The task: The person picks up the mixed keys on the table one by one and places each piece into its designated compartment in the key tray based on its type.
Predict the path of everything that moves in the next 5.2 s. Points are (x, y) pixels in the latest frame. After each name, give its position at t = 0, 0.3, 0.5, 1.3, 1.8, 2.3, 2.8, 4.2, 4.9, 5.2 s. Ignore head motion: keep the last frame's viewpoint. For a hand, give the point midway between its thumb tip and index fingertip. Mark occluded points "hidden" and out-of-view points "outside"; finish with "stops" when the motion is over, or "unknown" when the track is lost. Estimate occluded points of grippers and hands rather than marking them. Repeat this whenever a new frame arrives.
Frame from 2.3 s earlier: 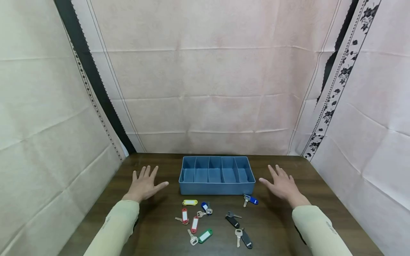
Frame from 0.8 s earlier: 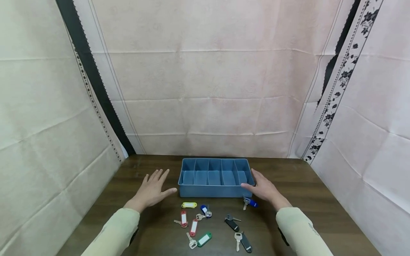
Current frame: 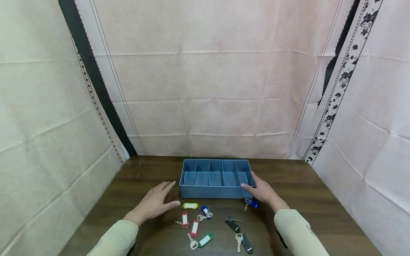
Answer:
key with yellow tag: (190, 206) (190, 206) (190, 206) (190, 206) (190, 206) (190, 206) (190, 206) (180, 182) (187, 167) (189, 165)
left hand: (176, 191) (178, 196) (179, 198) (179, 202) (181, 205) (182, 208) (181, 207) (177, 176) (184, 160) (187, 158)

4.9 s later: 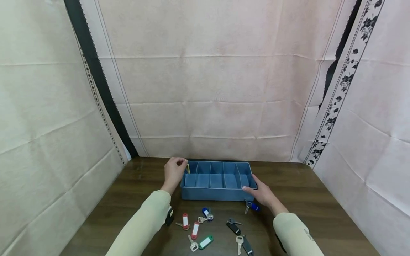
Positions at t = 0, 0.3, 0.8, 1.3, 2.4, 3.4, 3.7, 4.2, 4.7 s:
key with yellow tag: (188, 169) (191, 167) (191, 180) stops
left hand: (185, 161) (188, 159) (190, 160) (187, 160) (178, 168) (180, 192) (183, 202) (186, 217) (187, 225)

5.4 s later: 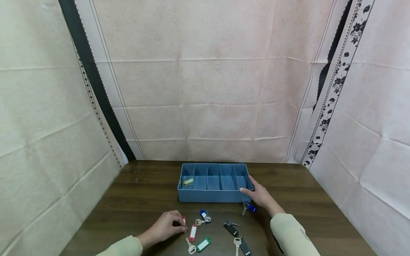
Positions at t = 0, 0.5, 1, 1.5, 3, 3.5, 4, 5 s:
key with red tag: (184, 223) (184, 223) (185, 223) (187, 215) (194, 180) (196, 172) (199, 170) (199, 180)
left hand: (184, 230) (185, 230) (185, 223) (186, 208) (194, 173) (196, 165) (199, 163) (199, 158)

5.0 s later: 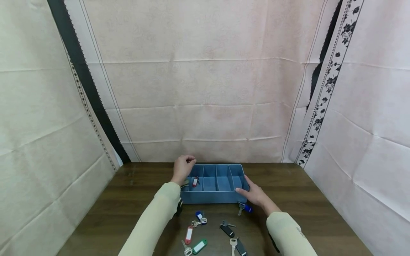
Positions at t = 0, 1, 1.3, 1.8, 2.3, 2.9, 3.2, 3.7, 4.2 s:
left hand: (194, 160) (189, 163) (188, 168) (184, 178) (186, 193) (190, 217) (191, 223) stops

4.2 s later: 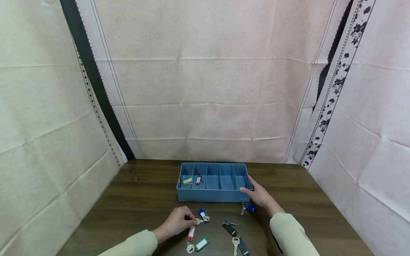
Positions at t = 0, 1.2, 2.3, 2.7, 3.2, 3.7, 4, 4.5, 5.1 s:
key with red tag: (192, 231) (193, 220) (197, 193) (199, 185) (200, 177) (200, 172) (200, 172) (199, 172) (199, 184)
left hand: (195, 223) (194, 211) (196, 185) (198, 178) (199, 169) (199, 163) stops

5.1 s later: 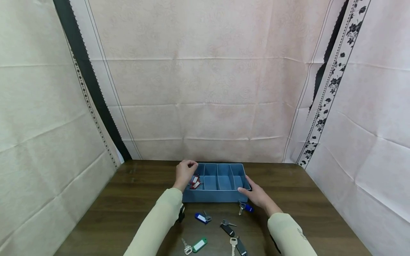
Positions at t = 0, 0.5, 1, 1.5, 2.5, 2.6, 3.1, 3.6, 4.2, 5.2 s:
key with green tag: (196, 246) (196, 246) (196, 246) (196, 246) (196, 246) (196, 246) (196, 246) (196, 246) (198, 246) (194, 235)
left hand: (196, 164) (195, 164) (197, 167) (201, 174) (194, 193) (193, 197) (192, 227) (190, 244) (190, 249) (193, 228)

